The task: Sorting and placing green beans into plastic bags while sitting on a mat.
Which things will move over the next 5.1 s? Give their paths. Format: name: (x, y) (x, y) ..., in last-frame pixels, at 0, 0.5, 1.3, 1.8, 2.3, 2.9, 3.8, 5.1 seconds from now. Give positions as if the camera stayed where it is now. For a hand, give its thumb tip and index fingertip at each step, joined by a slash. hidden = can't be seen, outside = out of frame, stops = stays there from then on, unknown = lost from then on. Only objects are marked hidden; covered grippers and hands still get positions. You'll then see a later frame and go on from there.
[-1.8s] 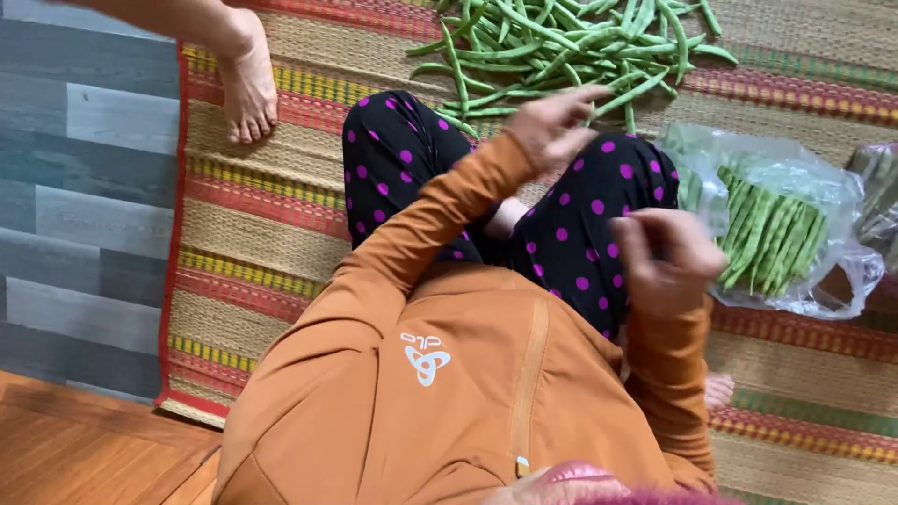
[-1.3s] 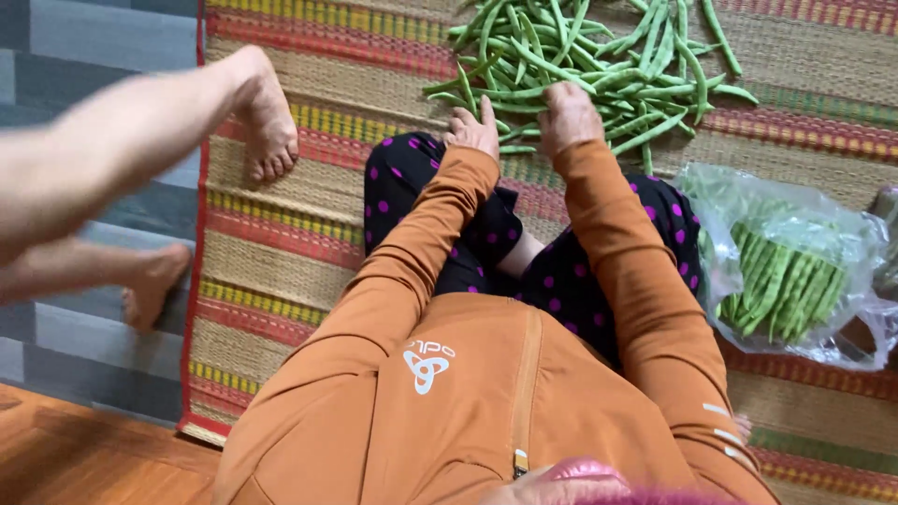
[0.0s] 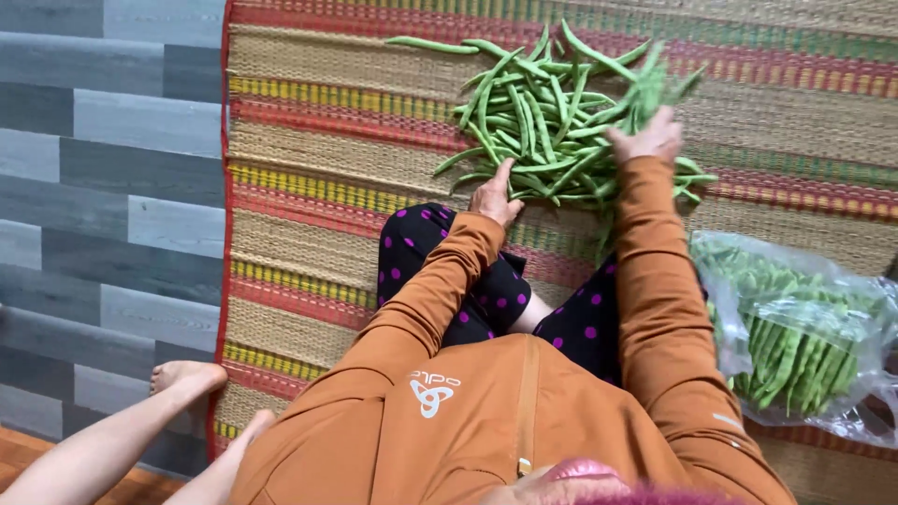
bunch of green beans: (643, 104) (574, 141) (565, 160) (582, 168) (541, 184) (530, 187) (526, 258) (594, 216)
left hand: (520, 204)/(513, 159) (529, 201)/(532, 175) (517, 147)/(528, 149) (524, 177)/(525, 186) (531, 203)/(522, 173) (529, 198)/(527, 184) (555, 172)/(564, 161) (548, 242)/(517, 182)
right hand: (610, 131)/(659, 112) (561, 160)/(575, 151) (542, 172)/(551, 156) (571, 175)/(572, 156) (523, 186)/(532, 177) (537, 169)/(528, 170) (498, 249)/(504, 247) (592, 184)/(590, 174)

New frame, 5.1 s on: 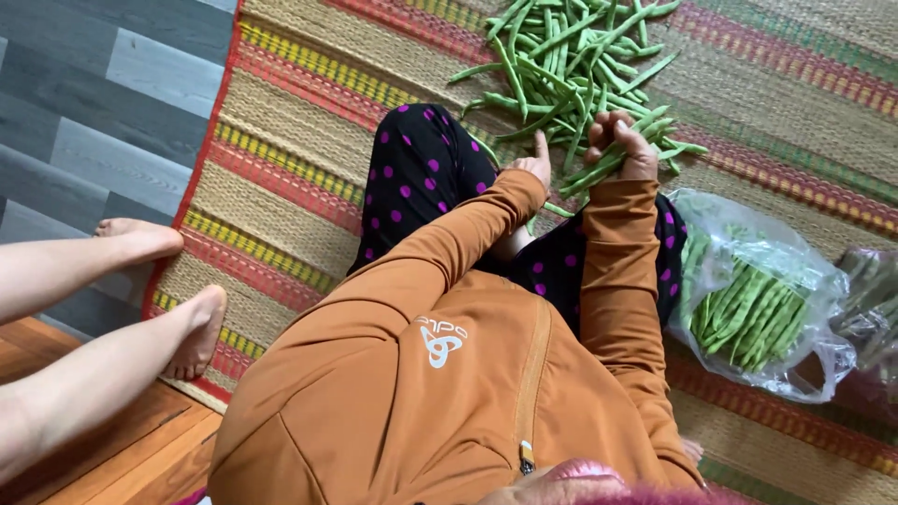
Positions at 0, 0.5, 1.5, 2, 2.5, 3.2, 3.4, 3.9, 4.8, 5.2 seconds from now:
bunch of green beans: (613, 157) (613, 161) (616, 136) (606, 152) (626, 175) (585, 204) (592, 205) (624, 197) (631, 197) (607, 210)
left hand: (547, 197)/(532, 132) (537, 163)/(532, 134) (547, 144)/(555, 124) (562, 196)/(562, 179) (566, 200)/(581, 174) (587, 175)/(604, 143) (596, 189)/(606, 154) (608, 152)/(620, 132) (667, 131)/(662, 133) (629, 144)/(637, 133)
right hand: (620, 124)/(620, 115) (611, 132)/(611, 121) (595, 122)/(603, 124) (570, 153)/(580, 149) (634, 137)/(639, 149) (585, 164)/(588, 150) (564, 199)/(581, 173) (607, 189)/(621, 181) (639, 168)/(634, 159) (604, 192)/(620, 154)

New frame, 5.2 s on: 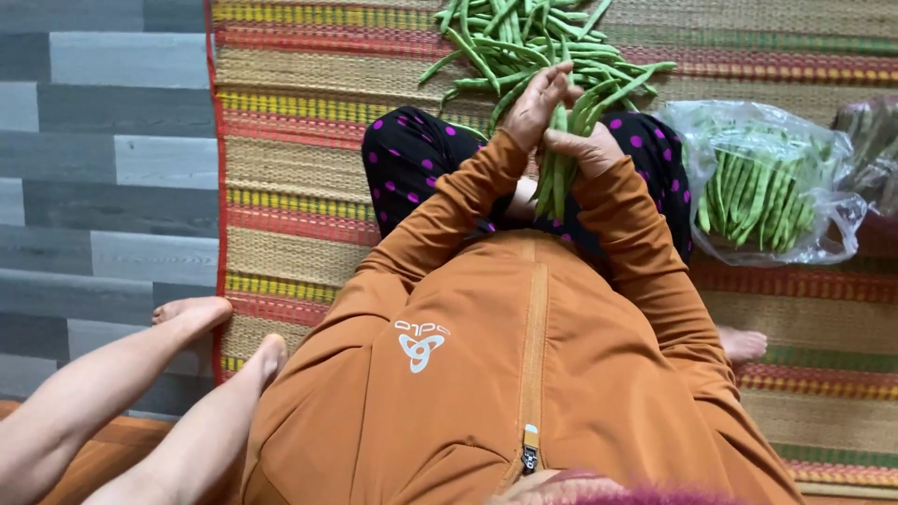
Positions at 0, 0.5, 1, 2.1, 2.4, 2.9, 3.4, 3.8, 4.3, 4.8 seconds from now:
bunch of green beans: (564, 154) (533, 200) (534, 193) (551, 156) (562, 140) (635, 182) (773, 224) (765, 207) (779, 182) (767, 176)
left hand: (562, 80)/(573, 62) (570, 159)/(589, 149) (582, 166)/(605, 139) (553, 204)/(558, 144) (561, 199)/(561, 188) (596, 233)/(613, 220) (608, 202)/(619, 180) (677, 177)/(686, 174) (680, 185)/(682, 186) (679, 188)/(684, 184)
right hand: (551, 139)/(557, 93) (534, 192)/(514, 173) (532, 181)/(526, 154) (543, 139)/(554, 128) (533, 136)/(545, 117) (594, 179)/(608, 186) (760, 248)/(770, 240) (761, 238)/(777, 196) (758, 207)/(784, 195) (738, 173)/(784, 171)

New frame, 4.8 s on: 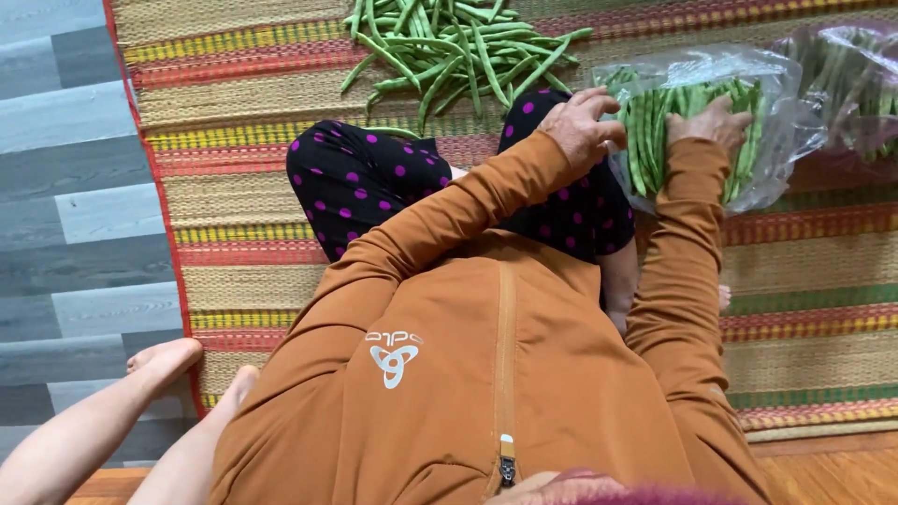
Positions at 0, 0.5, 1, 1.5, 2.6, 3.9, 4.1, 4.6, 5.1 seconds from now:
bunch of green beans: (702, 115) (678, 143) stops
bunch of green beans: hidden hidden hidden hidden outside (387, 139) (385, 143) (404, 142) (433, 115)
left hand: (613, 145)/(618, 141) (604, 152)/(619, 148) (473, 86)/(469, 51) (455, 89)/(467, 59) (392, 27)/outside (396, 124)/(401, 136) (391, 131)/(402, 127) (408, 126)/(411, 121) (398, 135)/(416, 133)
right hand: (675, 116)/(719, 107) (651, 98)/(709, 83) (605, 151)/(622, 132) (455, 207)/(458, 202) (460, 187)/(463, 189) (396, 98)/(403, 102) (427, 59)/(441, 67) (407, 84)/(412, 93) (419, 70)/(425, 76)

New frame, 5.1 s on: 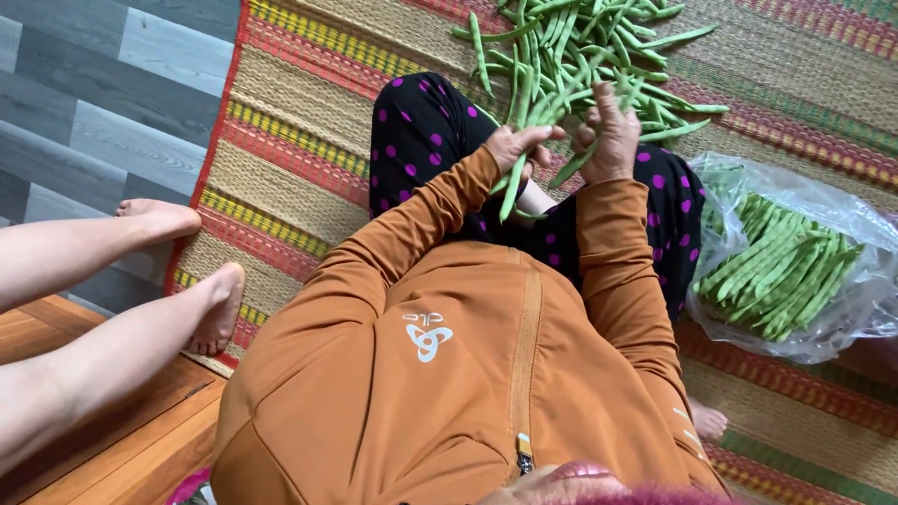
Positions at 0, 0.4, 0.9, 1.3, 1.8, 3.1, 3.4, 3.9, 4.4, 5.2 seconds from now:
bunch of green beans: (589, 129) (619, 113) (563, 137) (555, 140) (565, 127) (587, 126) (589, 126) (573, 130) (549, 150) (596, 133)
left hand: (546, 130)/(559, 136) (551, 153)/(561, 163) (532, 35)/(544, 38) (488, 15)/(503, 26) (522, 83)/(542, 118) (529, 104)/(534, 122) (534, 114)/(544, 114) (549, 132)/(559, 122) (623, 79)/(623, 73) (574, 124)/(585, 88)
right hand: (609, 84)/(603, 92) (658, 81)/(637, 88) (566, 96)/(555, 112) (547, 105)/(529, 124) (553, 105)/(548, 93) (589, 88)/(593, 100) (590, 87)/(596, 90) (567, 99)/(565, 103) (524, 152)/(527, 134) (615, 96)/(607, 93)

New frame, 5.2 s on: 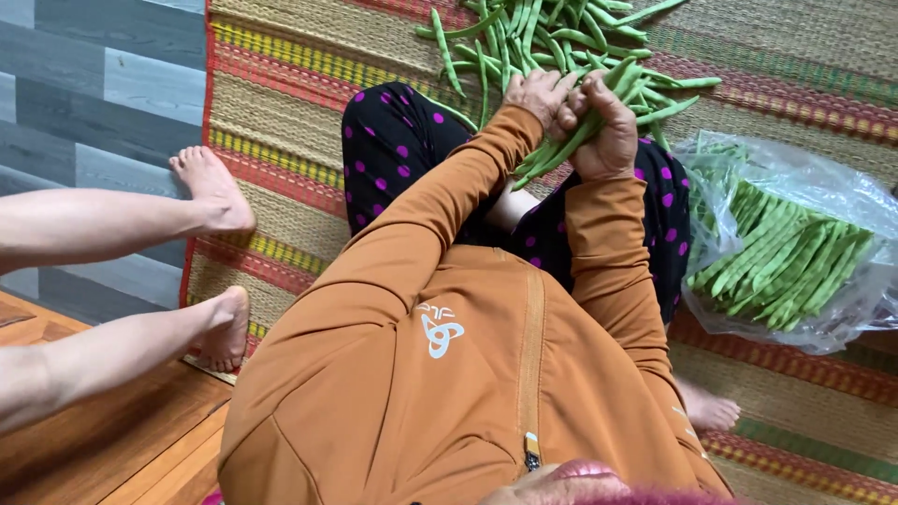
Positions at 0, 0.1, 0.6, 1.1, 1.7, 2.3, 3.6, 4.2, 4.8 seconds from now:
bunch of green beans: (582, 123) (578, 127) (582, 132) (571, 125) (547, 197) (811, 264) (828, 233) (805, 255) (805, 255)
left hand: (567, 109)/(575, 70) (544, 96)/(551, 88) (520, 95)/(522, 75) (538, 152)/(548, 122) (564, 166)/(574, 180) (615, 192)/(646, 159) (566, 168)/(577, 150) (464, 97)/(461, 86) (465, 106)/(459, 104)
right hand: (598, 82)/(589, 80) (591, 86)/(583, 86) (579, 89)/(578, 90) (560, 101)/(563, 94) (537, 190)/(548, 176) (767, 285)/(775, 279) (811, 241)/(831, 254) (650, 133)/(683, 78) (597, 139)/(640, 60)

